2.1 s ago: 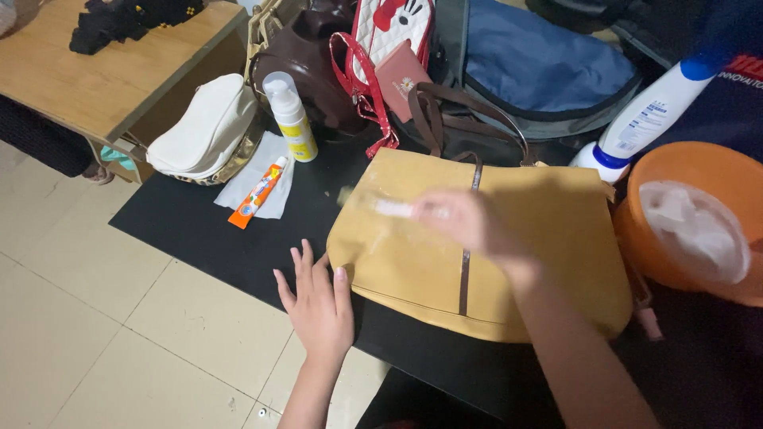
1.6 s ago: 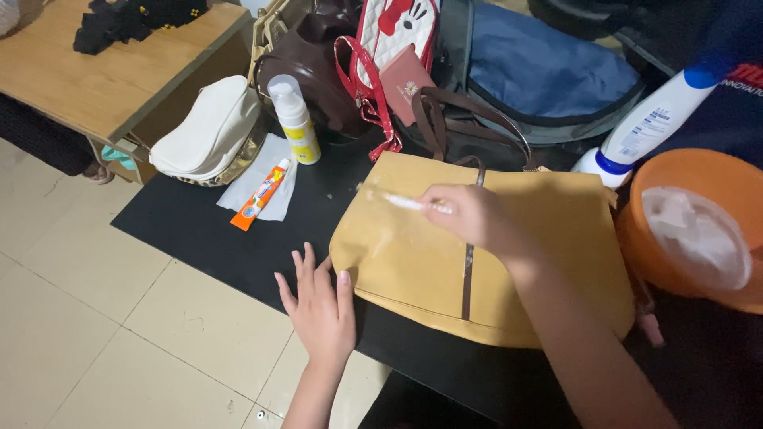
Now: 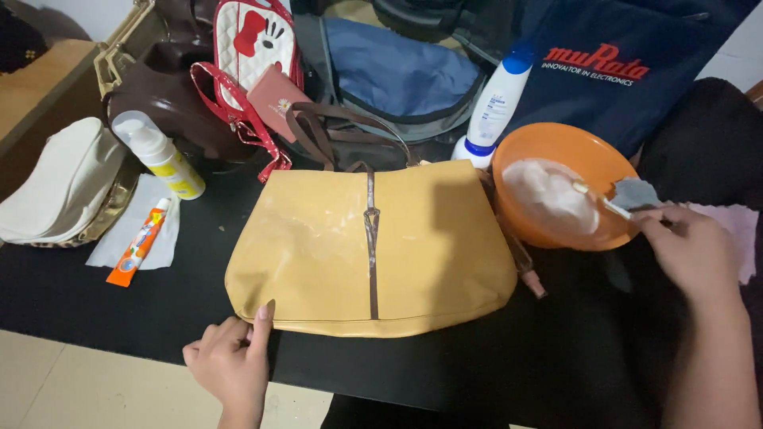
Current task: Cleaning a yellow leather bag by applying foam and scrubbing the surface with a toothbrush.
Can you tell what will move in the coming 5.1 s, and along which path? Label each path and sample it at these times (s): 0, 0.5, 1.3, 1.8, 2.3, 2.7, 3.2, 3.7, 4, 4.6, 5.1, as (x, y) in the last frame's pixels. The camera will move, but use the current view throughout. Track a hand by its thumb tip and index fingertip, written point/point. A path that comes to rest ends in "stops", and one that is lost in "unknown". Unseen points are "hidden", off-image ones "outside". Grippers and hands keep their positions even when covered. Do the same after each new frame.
white toothbrush: (619, 211) (610, 208) (599, 198) (571, 174) (555, 185) (580, 212) (572, 185) (564, 194) (568, 207) (582, 198) (484, 195)
right hand: (643, 220)/(640, 214) (636, 213)/(633, 227) (630, 208)/(621, 206) (590, 172)/(585, 182) (571, 182)/(566, 195) (593, 208)/(587, 218) (597, 185)/(595, 194) (588, 192)/(588, 206) (585, 205)/(587, 223) (620, 204)/(608, 204) (519, 207)/(519, 229)

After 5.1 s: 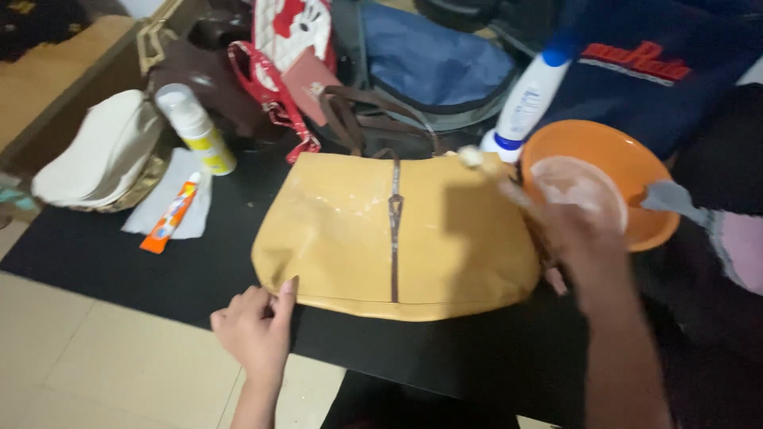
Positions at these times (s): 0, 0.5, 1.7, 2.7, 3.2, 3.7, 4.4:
white toothbrush: (515, 193) (305, 251) (305, 239) (302, 251) (319, 271) (328, 283) (304, 320)
left hand: (287, 281)/(274, 318) (289, 283)/(276, 311) (295, 293)/(280, 315) (303, 295)/(279, 346) (302, 294)/(282, 345) (286, 304)/(287, 343) (257, 322)/(273, 328)
right hand: (550, 208)/(548, 230) (329, 251)/(326, 248) (323, 240)/(326, 242) (320, 245)/(321, 246) (333, 282)/(338, 285) (337, 298)/(343, 297) (310, 346)/(306, 308)

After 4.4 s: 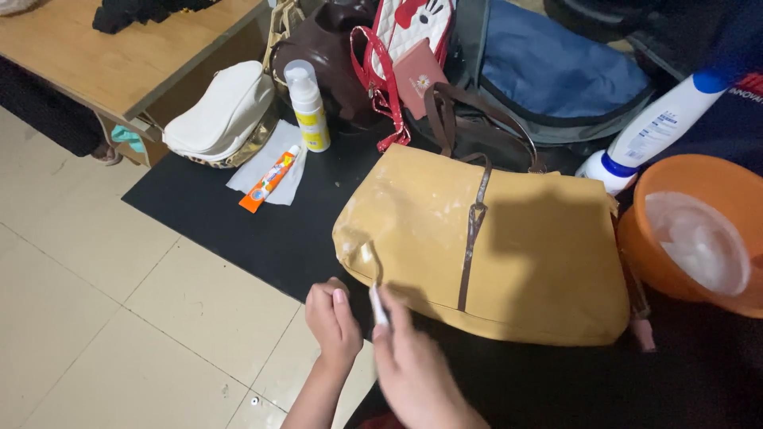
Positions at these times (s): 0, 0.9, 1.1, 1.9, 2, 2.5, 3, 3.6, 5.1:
white toothbrush: (377, 302) (352, 311) (352, 305) (351, 316) (362, 308) (355, 309) (371, 300) (373, 300) (370, 290)
left hand: (333, 293)/(344, 302) (295, 219)/(325, 212) stops
right hand: (380, 328)/(378, 290) (333, 338)/(349, 304) (334, 326)/(354, 292) (336, 355)/(350, 315) (352, 336)/(361, 296) (347, 353)/(354, 304) (375, 331)/(372, 277) (389, 330)/(367, 283) (399, 331)/(376, 289)

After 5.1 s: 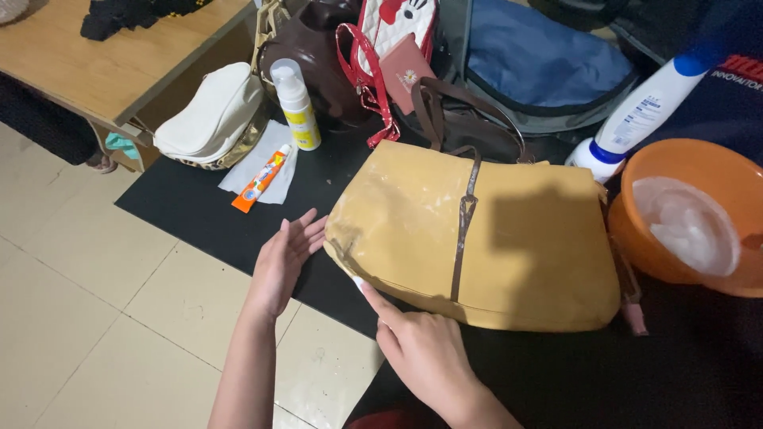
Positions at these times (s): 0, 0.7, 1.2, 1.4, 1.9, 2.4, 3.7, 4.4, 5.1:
white toothbrush: (360, 284) (356, 279) (369, 262) (396, 240) (386, 210) (384, 206) (415, 240) (393, 282) (390, 267)
right hand: (390, 323)/(366, 283) (383, 320)/(362, 277) (403, 287)/(363, 247) (420, 249)/(395, 239) (409, 221)/(390, 211) (409, 220)/(394, 219) (432, 264)/(410, 255) (420, 307)/(396, 276) (412, 292)/(393, 265)

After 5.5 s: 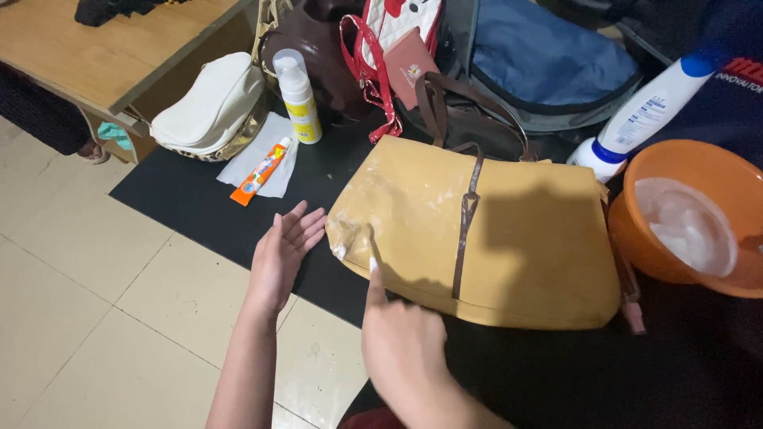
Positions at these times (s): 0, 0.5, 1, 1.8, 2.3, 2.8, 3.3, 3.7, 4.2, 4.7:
white toothbrush: (373, 267) (387, 250) (386, 271) (414, 253) (425, 253) (448, 265) (467, 270) (473, 309) (474, 311) (490, 298)
right hand: (392, 326)/(383, 267) (410, 299)/(395, 250) (402, 307)/(391, 273) (438, 276)/(415, 245) (445, 280)/(427, 249) (465, 290)/(448, 252) (498, 301)/(471, 258) (497, 351)/(478, 318) (496, 354)/(476, 312) (510, 335)/(498, 301)

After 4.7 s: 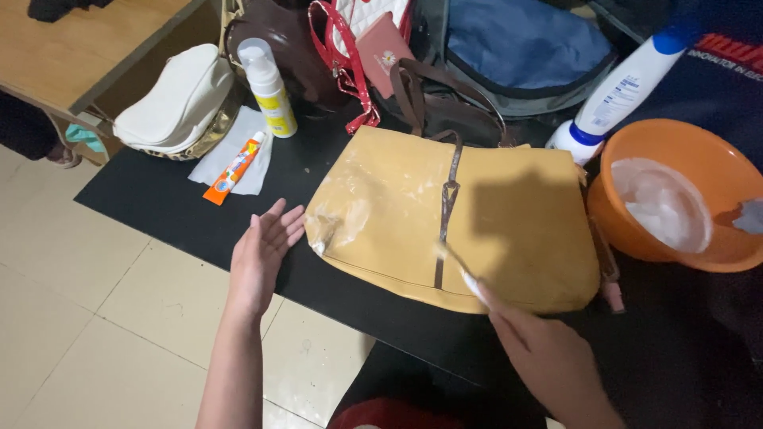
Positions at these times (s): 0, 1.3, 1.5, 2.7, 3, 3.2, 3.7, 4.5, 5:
white toothbrush: (473, 286) (498, 276) (502, 263) (505, 253) (502, 250) (501, 225) (498, 253) (508, 256) (509, 254)
right hand: (494, 322)/(481, 289) (529, 283)/(517, 270) (528, 273)/(517, 263) (530, 262)/(515, 253) (523, 258)/(514, 249) (520, 233)/(516, 224) (518, 253)/(513, 242) (532, 265)/(519, 255) (533, 263)/(522, 253)

